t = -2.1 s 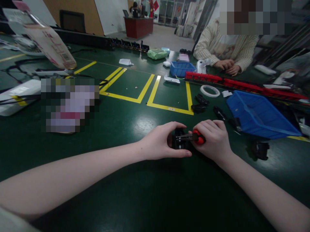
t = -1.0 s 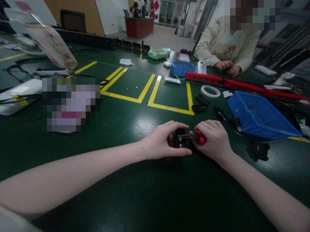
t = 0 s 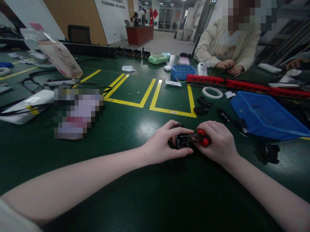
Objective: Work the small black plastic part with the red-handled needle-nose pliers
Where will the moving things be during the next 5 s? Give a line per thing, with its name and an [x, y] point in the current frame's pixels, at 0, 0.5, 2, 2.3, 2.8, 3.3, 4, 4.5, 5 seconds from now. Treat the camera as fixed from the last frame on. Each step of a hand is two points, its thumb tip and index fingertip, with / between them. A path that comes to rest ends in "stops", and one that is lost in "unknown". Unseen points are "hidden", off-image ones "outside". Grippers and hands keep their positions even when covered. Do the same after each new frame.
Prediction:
left hand: [192, 154]/[194, 133] [192, 153]/[192, 128] [191, 161]/[191, 126] [190, 159]/[187, 128] [191, 161]/[187, 129] [189, 157]/[185, 128] [189, 158]/[186, 129] [193, 163]/[186, 132] [194, 163]/[189, 126]
right hand: [194, 137]/[198, 133] [195, 137]/[198, 134] [196, 136]/[199, 136] [195, 136]/[198, 134] [195, 137]/[197, 135] [193, 139]/[196, 136] [193, 138]/[197, 138] stops

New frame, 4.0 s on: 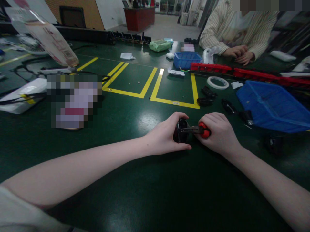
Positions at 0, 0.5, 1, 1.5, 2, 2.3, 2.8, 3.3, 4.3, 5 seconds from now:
left hand: [190, 149]/[189, 120] [195, 153]/[189, 123] [196, 154]/[191, 117] [196, 156]/[192, 126] [196, 154]/[192, 124] [196, 154]/[193, 124] [194, 149]/[189, 120] [194, 149]/[190, 119] [193, 149]/[191, 119] [191, 149]/[190, 120]
right hand: [195, 130]/[200, 130] [197, 130]/[200, 131] [196, 130]/[201, 131] [196, 131]/[199, 130] [192, 131]/[197, 124] [191, 138]/[198, 126] [192, 133]/[200, 127] stops

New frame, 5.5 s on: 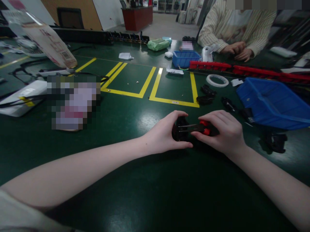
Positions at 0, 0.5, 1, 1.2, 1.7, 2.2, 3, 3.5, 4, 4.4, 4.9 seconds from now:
red-handled needle-nose pliers: [204, 128] [204, 127] [205, 123] [206, 120] [205, 121] [215, 129] [210, 137] [211, 138] [211, 139] [213, 138] [211, 139]
left hand: [193, 148]/[190, 117] [192, 148]/[190, 117] [193, 145]/[190, 115] [191, 143]/[189, 114] [192, 143]/[186, 116] [196, 145]/[190, 113] [191, 148]/[192, 116] [194, 151]/[194, 118] [195, 153]/[193, 122] stops
right hand: [193, 132]/[200, 122] [193, 131]/[200, 124] [194, 128]/[200, 119] [196, 123]/[202, 117] [202, 122]/[204, 112] [213, 137]/[221, 124] [210, 142]/[221, 128] [211, 143]/[220, 131] [211, 145]/[221, 133] [214, 143]/[218, 128] [212, 144]/[218, 132]

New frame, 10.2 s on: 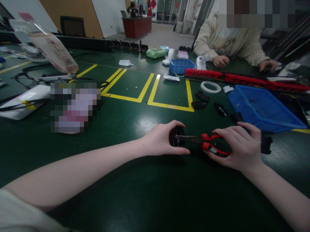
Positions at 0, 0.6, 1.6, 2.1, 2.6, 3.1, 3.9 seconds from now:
red-handled needle-nose pliers: [205, 141] [206, 142] [205, 142] [204, 142] [205, 142] [206, 143] [213, 137]
left hand: [190, 154]/[186, 128] [189, 157]/[189, 126] [188, 157]/[188, 125] [187, 161]/[189, 128] [189, 160]/[190, 126] [192, 164]/[189, 130] [190, 159]/[187, 127]
right hand: [206, 146]/[211, 135] [206, 147]/[212, 135] [205, 147]/[211, 135] [206, 148]/[210, 135] [206, 147]/[211, 135] [208, 147]/[212, 135] [213, 141]/[218, 128]

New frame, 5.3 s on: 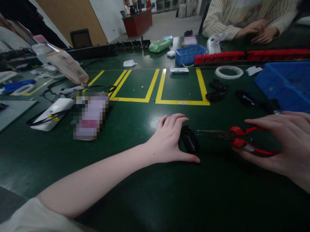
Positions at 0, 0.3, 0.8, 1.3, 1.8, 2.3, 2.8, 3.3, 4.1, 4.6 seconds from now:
red-handled needle-nose pliers: [236, 137] [235, 138] [232, 141] [229, 143] [228, 144] [229, 143] [228, 144] [232, 147] [232, 148] [229, 149]
left hand: [200, 164]/[190, 121] [193, 161]/[199, 124] [192, 153]/[192, 136] [194, 152]/[191, 136] [195, 151]/[192, 137] [197, 151]/[191, 137] [197, 150]/[192, 137] [199, 156]/[187, 142] [199, 157]/[186, 142] [199, 158]/[185, 142]
right hand: [236, 141]/[245, 123] [235, 143]/[245, 123] [234, 145]/[242, 127] [232, 150]/[236, 131] [234, 150]/[233, 133] [234, 149]/[234, 133] [233, 150]/[234, 135] [236, 152]/[236, 138] [237, 152]/[235, 138] [234, 156]/[234, 139]

